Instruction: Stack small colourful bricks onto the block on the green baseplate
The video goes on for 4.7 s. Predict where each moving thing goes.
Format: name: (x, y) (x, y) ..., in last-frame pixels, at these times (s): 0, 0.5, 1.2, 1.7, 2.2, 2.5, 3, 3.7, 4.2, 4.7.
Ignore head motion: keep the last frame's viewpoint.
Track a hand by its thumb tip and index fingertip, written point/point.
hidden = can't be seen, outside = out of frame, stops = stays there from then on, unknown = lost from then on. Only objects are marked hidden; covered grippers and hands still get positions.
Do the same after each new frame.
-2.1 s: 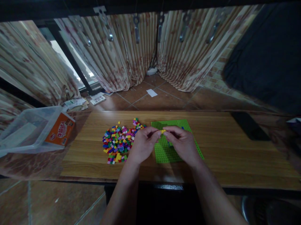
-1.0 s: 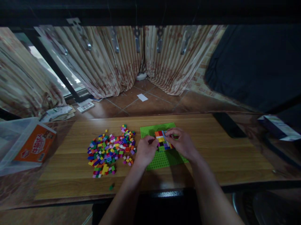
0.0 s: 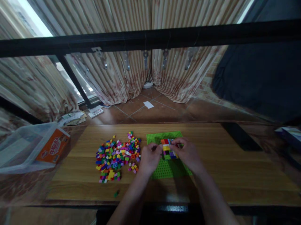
small dark green brick: (116, 194) (115, 204) hidden hidden hidden hidden hidden hidden hidden hidden
small blue brick: hidden hidden hidden hidden (122, 155) (151, 139) (174, 137) (171, 138) (170, 139) (169, 142)
left hand: (162, 145)/(162, 151) (77, 145)/(80, 147) (62, 150)/(67, 152) (69, 147)/(74, 149) (77, 143)/(80, 148) (100, 138)/(99, 140) (137, 136)/(136, 137) (147, 137)/(144, 138) (148, 139)/(147, 139) (136, 135)/(134, 137)
right hand: (172, 144)/(173, 144) (116, 201)/(116, 206) (122, 172)/(121, 172) (119, 162)/(115, 159) (124, 153)/(127, 154) (156, 138)/(155, 135) (177, 137)/(175, 136) (173, 139)/(169, 138) (172, 140)/(168, 139) (177, 137)/(172, 134)

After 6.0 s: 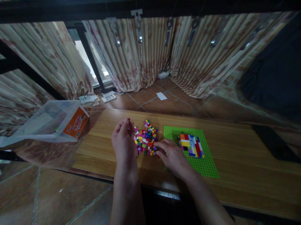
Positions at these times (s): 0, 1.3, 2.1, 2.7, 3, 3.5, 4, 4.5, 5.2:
small lavender brick: (155, 144) (194, 137) (194, 137) stops
left hand: (130, 120)/(129, 121) (137, 121)/(134, 121) (138, 121)/(135, 120) (143, 121)/(139, 121) (141, 121)/(137, 121) (127, 120)/(125, 121) (124, 121)/(122, 122) (126, 121)/(125, 122) (115, 121)/(116, 123)
right hand: (157, 151)/(152, 147) (193, 139)/(192, 136) (194, 137)/(193, 134) (192, 137)/(193, 134) (209, 130)/(206, 131) (176, 139)/(173, 139) (162, 153)/(159, 152) (160, 150)/(158, 153) (158, 141)/(153, 139)

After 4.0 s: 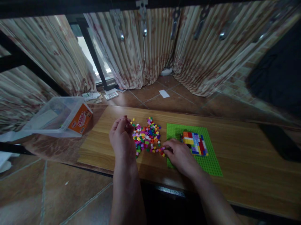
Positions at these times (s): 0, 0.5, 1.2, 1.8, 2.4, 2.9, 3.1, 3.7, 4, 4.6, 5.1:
dark blue square brick: hidden hidden hidden (151, 132) (157, 129) (210, 132) (202, 134) (200, 134) stops
left hand: (128, 117)/(126, 118) (131, 117)/(129, 118) (119, 117)/(120, 119) (122, 117)/(123, 118) (125, 117)/(125, 118) unknown
right hand: (165, 150)/(162, 149) (163, 147)/(161, 150) (161, 138)/(156, 136) (152, 136)/(149, 129) (156, 134)/(155, 129) (209, 137)/(206, 129) (203, 139)/(199, 132) (203, 138)/(197, 132) (202, 137)/(197, 131) (200, 136)/(196, 133) (208, 134)/(206, 125)

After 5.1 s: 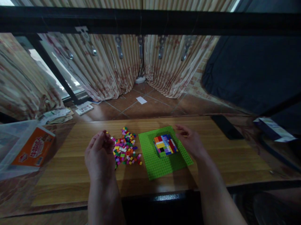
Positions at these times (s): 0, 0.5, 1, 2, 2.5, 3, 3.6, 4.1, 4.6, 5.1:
small orange brick: hidden hidden hidden (128, 151) (149, 131) (174, 131) (173, 135) stops
left hand: (107, 133)/(105, 134) (106, 134)/(104, 134) (84, 139)/(85, 140) (71, 143)/(69, 144) (83, 139)/(81, 141) (92, 136)/(89, 140) (95, 136)/(91, 138) (94, 137)/(90, 137) (96, 137)/(93, 136) (109, 133)/(107, 133)
right hand: (174, 135)/(173, 127) (168, 155)/(165, 133) (159, 144)/(160, 132) (128, 152)/(127, 152) (149, 133)/(151, 131) (177, 133)/(171, 132) (175, 138)/(169, 132) (175, 138)/(171, 133) (174, 136)/(169, 131) (174, 135)/(170, 131)

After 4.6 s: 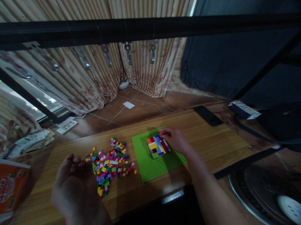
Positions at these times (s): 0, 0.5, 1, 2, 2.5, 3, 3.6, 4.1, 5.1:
tiny pale brick: hidden hidden hidden hidden hidden hidden (114, 172) (127, 147) (166, 139)
left hand: (78, 159)/(73, 159) (92, 151)/(90, 151) (155, 148)/(153, 145) (155, 149)/(154, 146) (170, 160)/(173, 152) (157, 155)/(162, 150) (155, 155)/(161, 150) (130, 150)/(134, 145) (131, 142)/(136, 143)
right hand: (163, 136)/(158, 133) (163, 136)/(159, 132) (161, 134)/(159, 131) (168, 126)/(167, 125) (144, 148)/(143, 143) (130, 159)/(127, 160) (115, 174)/(112, 174) (132, 147)/(130, 147) (165, 137)/(165, 139)

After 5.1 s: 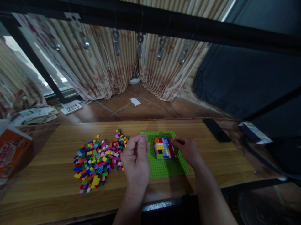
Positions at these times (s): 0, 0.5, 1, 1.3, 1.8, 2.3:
tiny pale brick: (172, 142) (172, 143) (170, 140) (167, 138) stops
left hand: (143, 138)/(148, 139) (143, 138)/(147, 139) (147, 139)/(151, 140) (157, 144)/(157, 142) (161, 153)/(156, 147) (161, 156)/(154, 146)
right hand: (172, 141)/(170, 142) (171, 141)/(171, 142) (168, 140)/(169, 137) (167, 138)/(165, 135) (165, 137)/(164, 135) (172, 134)/(171, 138)

